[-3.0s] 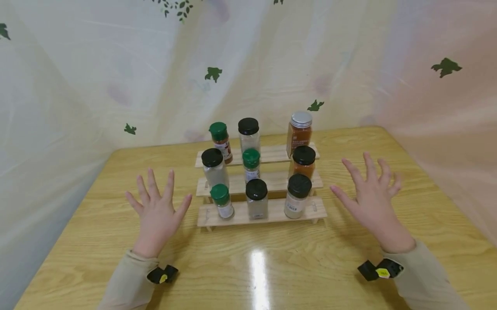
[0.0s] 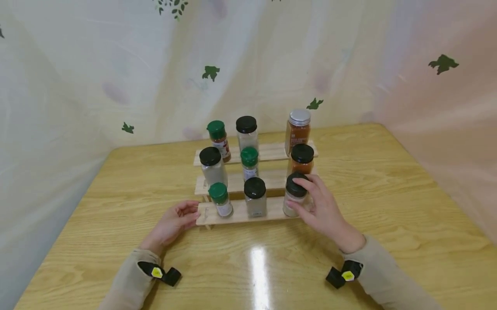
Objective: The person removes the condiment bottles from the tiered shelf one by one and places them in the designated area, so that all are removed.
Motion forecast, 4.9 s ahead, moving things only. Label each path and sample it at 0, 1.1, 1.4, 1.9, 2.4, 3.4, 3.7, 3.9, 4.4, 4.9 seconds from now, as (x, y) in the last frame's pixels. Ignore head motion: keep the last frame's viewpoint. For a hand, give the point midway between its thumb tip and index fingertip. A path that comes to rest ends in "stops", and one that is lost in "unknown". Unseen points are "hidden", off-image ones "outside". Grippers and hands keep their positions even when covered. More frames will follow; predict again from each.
round black-capped bottle of beige spice: (295, 195) (336, 174) (343, 170) (347, 158) (341, 151) (329, 152) stops
right hand: (292, 190) (340, 171) (348, 166) (347, 148) (340, 143) (328, 145) (329, 144) (330, 145) (330, 145) (336, 138)

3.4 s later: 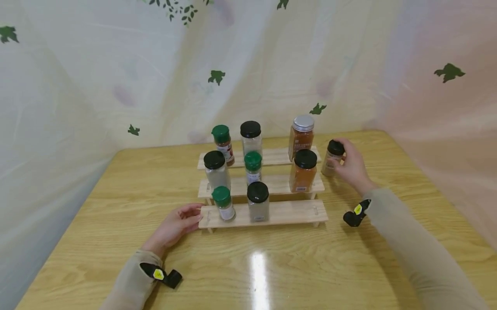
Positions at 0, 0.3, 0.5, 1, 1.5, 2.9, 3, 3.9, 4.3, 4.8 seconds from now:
right hand: (332, 150) (332, 150) (333, 150) (334, 150) (340, 144) (294, 167) (286, 172) (258, 194) (257, 197) (258, 200)

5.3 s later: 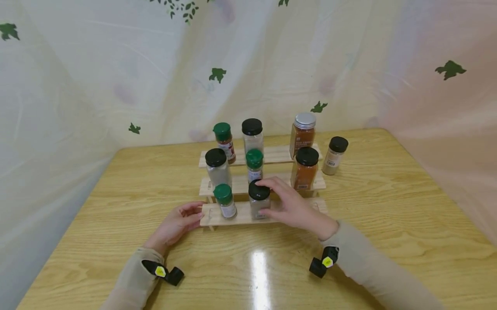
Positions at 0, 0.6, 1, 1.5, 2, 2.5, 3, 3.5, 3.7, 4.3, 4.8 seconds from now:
square black-capped jar of gray spice: (259, 200) (260, 200) (259, 200) (260, 200) (259, 202) (268, 204) (296, 204) (336, 198) (348, 192) (365, 174) (361, 166)
right hand: (258, 198) (259, 198) (258, 198) (258, 197) (259, 200) (268, 204) (296, 205) (337, 196) (351, 188) (369, 166) (364, 161)

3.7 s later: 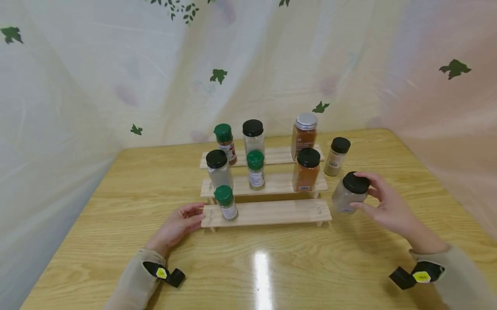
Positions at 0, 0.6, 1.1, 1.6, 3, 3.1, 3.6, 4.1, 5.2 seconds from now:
square black-capped jar of gray spice: (350, 193) (367, 175) (363, 167) (360, 165) (358, 159) stops
right hand: (354, 189) (372, 167) (367, 161) (364, 158) (362, 153) (362, 153) (362, 150) (367, 148) (324, 160)

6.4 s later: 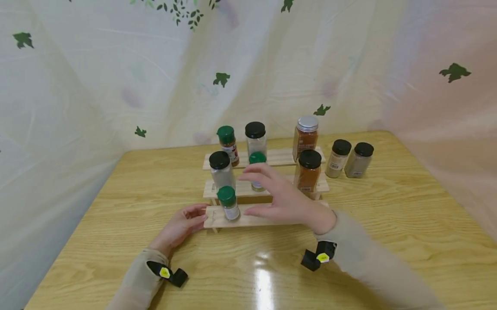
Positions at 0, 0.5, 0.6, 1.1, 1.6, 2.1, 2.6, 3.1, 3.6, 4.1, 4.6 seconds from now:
small green-capped spice bottle: (228, 203) (228, 203) (228, 203) (228, 203) (228, 205) (229, 205) (229, 205) (230, 203) (239, 200) (255, 204) (280, 207)
right hand: (243, 194) (227, 200) (225, 201) (225, 202) (226, 204) (224, 204) (223, 202) (226, 200) (236, 195) (252, 199) (278, 205)

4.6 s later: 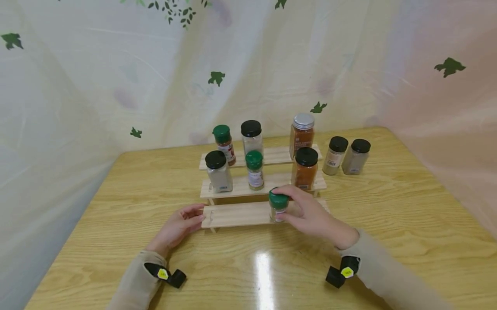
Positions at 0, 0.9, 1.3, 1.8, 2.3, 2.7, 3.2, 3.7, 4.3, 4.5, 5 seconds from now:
small green-capped spice bottle: (278, 206) (335, 205) (365, 201) (381, 192) (385, 184) (385, 173) (383, 164) (381, 161) stops
right hand: (275, 204) (333, 200) (364, 194) (382, 184) (388, 176) (387, 165) (384, 158) (382, 154) stops

